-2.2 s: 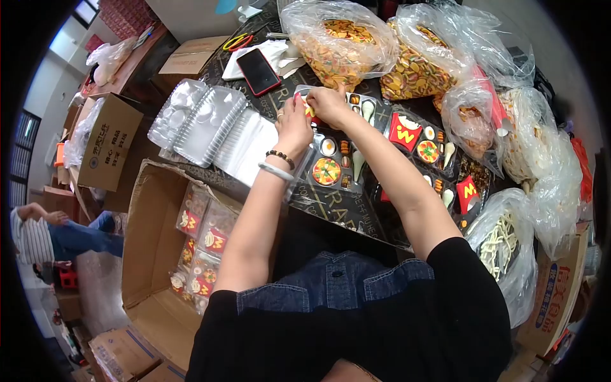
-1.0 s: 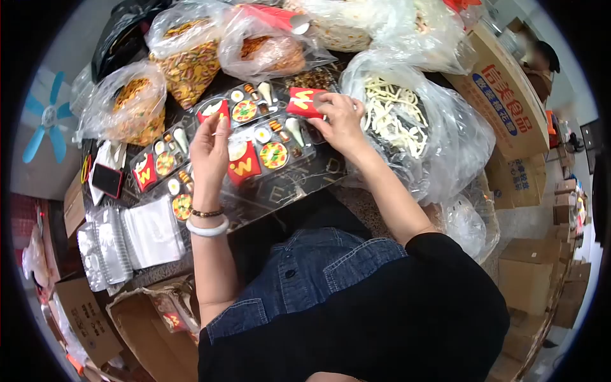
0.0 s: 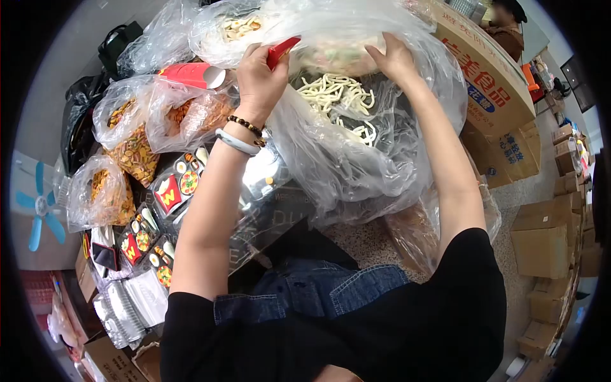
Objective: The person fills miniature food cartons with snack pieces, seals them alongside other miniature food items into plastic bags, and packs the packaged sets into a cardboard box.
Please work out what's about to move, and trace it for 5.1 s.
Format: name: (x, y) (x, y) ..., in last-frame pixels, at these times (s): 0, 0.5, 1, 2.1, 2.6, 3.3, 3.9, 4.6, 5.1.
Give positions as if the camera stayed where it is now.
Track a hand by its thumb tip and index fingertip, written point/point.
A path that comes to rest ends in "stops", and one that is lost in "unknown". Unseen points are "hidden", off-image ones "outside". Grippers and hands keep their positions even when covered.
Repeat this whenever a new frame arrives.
red fries carton with yellow W: (282, 52) (262, 91) (315, 150) (323, 147) (317, 134) (316, 138) (320, 140) (323, 139) (304, 142)
large plastic bag of white candy strips: (358, 124) (356, 138) (356, 145) stops
small bunch of white candy strips: hidden hidden hidden (359, 122) (325, 122) (324, 130) (329, 133) (336, 132) (310, 126)
left hand: (285, 55)/(278, 53) (268, 94)/(256, 87) (316, 138)/(318, 135) (323, 135)/(320, 135) (310, 125)/(305, 123) (314, 124)/(314, 123) (317, 129)/(316, 127) (321, 127)/(319, 125) (300, 127)/(296, 129)
right hand: (365, 48)/(377, 35) (325, 106)/(307, 88) (334, 121)/(334, 102) (360, 129)/(354, 117) (328, 123)/(332, 118) (326, 129)/(318, 113) (350, 118)/(351, 121) (353, 110)/(354, 106) (306, 139)/(310, 139)

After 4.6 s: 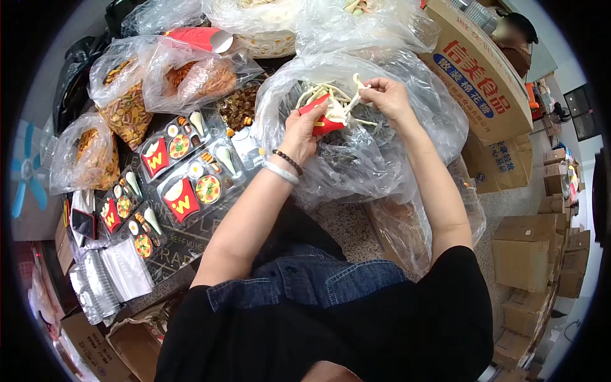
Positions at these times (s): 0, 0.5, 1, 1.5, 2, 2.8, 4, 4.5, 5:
red fries carton with yellow W: (324, 116) (304, 115) (287, 112) (242, 124) (143, 207) (147, 273) (133, 259) (135, 255) (138, 245)
small bunch of white candy strips: (338, 110) (314, 99) (295, 102) (253, 114) (145, 186) hidden hidden hidden hidden
left hand: (325, 103)/(322, 101) (304, 99)/(299, 101) (281, 98)/(282, 95) (246, 114)/(237, 118) (141, 201)/(140, 202) (142, 269)/(141, 256) (129, 251)/(130, 245) (131, 248)/(132, 242) (137, 238)/(139, 236)
right hand: (359, 91)/(360, 87) (309, 111)/(311, 113) (310, 94)/(307, 85) (254, 135)/(253, 131) (157, 208)/(156, 205) (145, 270)/(141, 264) (140, 261)/(142, 258) (141, 252)/(142, 252) (142, 245)/(147, 244)

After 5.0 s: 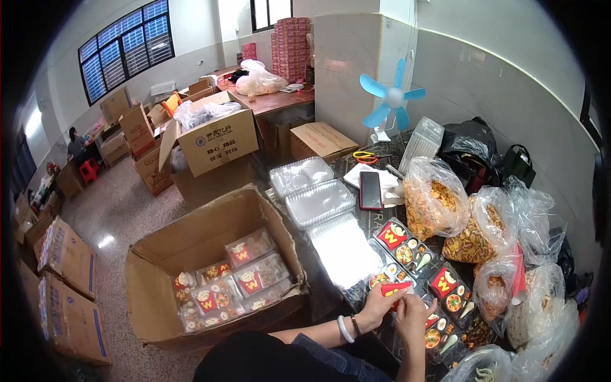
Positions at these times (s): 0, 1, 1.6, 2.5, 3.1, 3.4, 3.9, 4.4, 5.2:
red fries carton with yellow W: (396, 289) (416, 291) (411, 303) (409, 307) hidden hidden hidden hidden (369, 263)
left hand: (404, 290)/(397, 285) (405, 286)/(409, 282) (390, 266)/(368, 250) (378, 289)/(433, 211) outside/(293, 337) outside (509, 357)/(545, 313) (483, 263)/(514, 196) (362, 282)/(365, 247)
right hand: (404, 299)/(403, 303) (409, 299)/(412, 300) (412, 307)/(415, 309) (410, 309)/(413, 311) (413, 312)/(416, 314) (410, 313)/(413, 316) (414, 284)/(417, 283) (424, 320)/(430, 314) (373, 258)/(372, 258)

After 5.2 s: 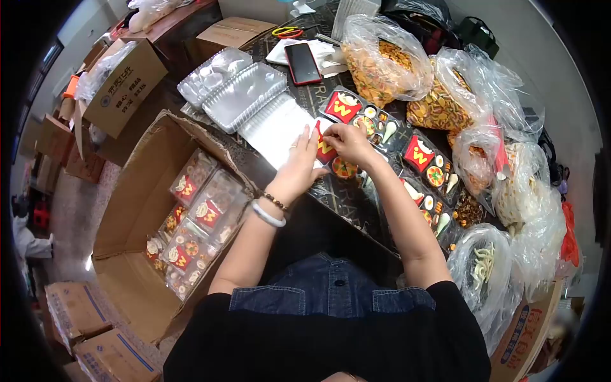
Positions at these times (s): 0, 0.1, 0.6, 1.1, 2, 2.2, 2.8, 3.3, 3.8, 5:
left hand: (323, 172)/(314, 129) (327, 172)/(317, 132) (328, 174)/(318, 139) (254, 97)/(245, 101) (324, 172)/(330, 150) (324, 172)/(330, 149) (326, 174)/(331, 150) (254, 110)/(245, 109) (255, 105)/(245, 109) (256, 101)/(242, 109)
right hand: (327, 139)/(326, 140) (326, 138)/(322, 135) (328, 140)/(328, 139) (379, 219)/(398, 181) (346, 133)/(345, 130) (337, 145)/(336, 145) (329, 140)/(332, 146) (327, 145)/(333, 148) (349, 152)/(354, 148) (389, 205)/(398, 196)

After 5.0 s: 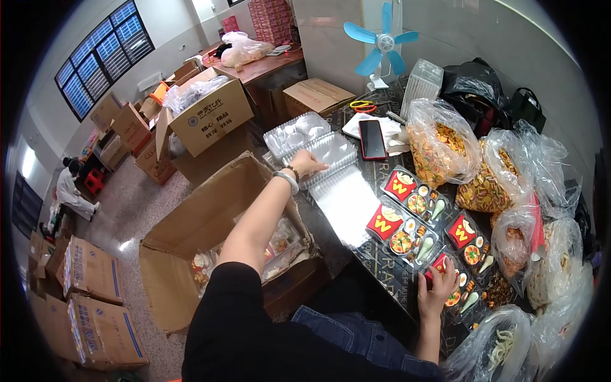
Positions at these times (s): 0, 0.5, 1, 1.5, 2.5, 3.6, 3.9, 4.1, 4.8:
red fries carton with yellow W: (385, 222) (385, 222) (385, 222) (385, 222) (392, 204) (406, 225) (405, 228) stops
small bunch of white candy strips: (390, 214) (390, 214) (390, 214) (393, 207) (400, 193) (414, 217) (413, 219) stops
clear tray of miniature foods: (404, 236) (404, 236) (404, 236) (404, 236) (411, 216) (423, 240) (423, 243) stops
clear plastic tray lid: (323, 156) (323, 154) (329, 152) (394, 233) (411, 215) (423, 239) (423, 242) stops
left hand: (328, 167)/(316, 171) (324, 168)/(317, 170) (325, 144)/(334, 137) (405, 207)/(408, 200) (367, 239)/(363, 216) (361, 214)/(360, 219) (359, 214)/(358, 216) (361, 214)/(358, 217) (340, 225)/(363, 216)
right hand: (423, 277)/(432, 269) (428, 275)/(436, 268) (443, 274)/(450, 269) (401, 262)/(426, 224) (402, 231)/(415, 195) (415, 257)/(432, 221) (414, 259)/(432, 223) (413, 260)/(430, 224) (410, 262)/(426, 224)

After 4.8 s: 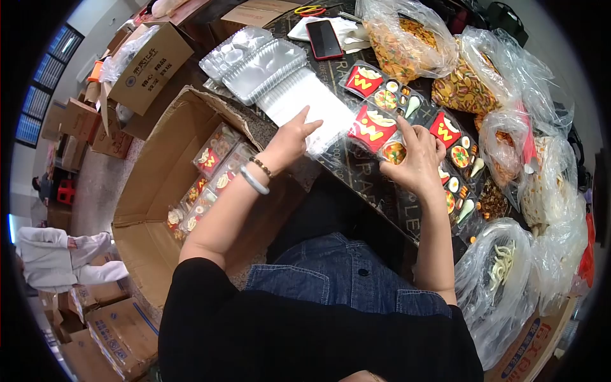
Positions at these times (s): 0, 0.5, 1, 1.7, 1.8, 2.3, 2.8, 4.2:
red fries carton with yellow W: (371, 127) (363, 131) (330, 146) (326, 126) (325, 125) (315, 123) (366, 184) (352, 217)
small bunch of white candy strips: (379, 117) (372, 122) (332, 130) (328, 120) (328, 118) (326, 112) hidden hidden
clear tray of miniature foods: (396, 143) (389, 146) (355, 151) (356, 142) (356, 141) (335, 137) (381, 169) (368, 195)
clear plastic tray lid: (396, 141) (389, 144) (355, 149) (356, 140) (356, 139) (335, 136) (381, 167) (368, 194)
flat clear packaging bag: (309, 113) (311, 115) (305, 111) (318, 119) (324, 121) (346, 141) (385, 161) (377, 185)
left hand: (298, 134)/(324, 119) (293, 110)/(305, 98) (306, 124)/(314, 101) (311, 152)/(346, 122) (317, 151)/(353, 121) (355, 192)/(393, 172) (355, 129)/(366, 128) (365, 143)/(373, 141)
right hand: (389, 166)/(402, 120) (383, 168)/(395, 121) (356, 171)/(356, 124) (377, 169)/(401, 147) (375, 167)/(397, 143) (364, 170)/(362, 163) (432, 140)/(427, 139) (418, 170)/(420, 163)

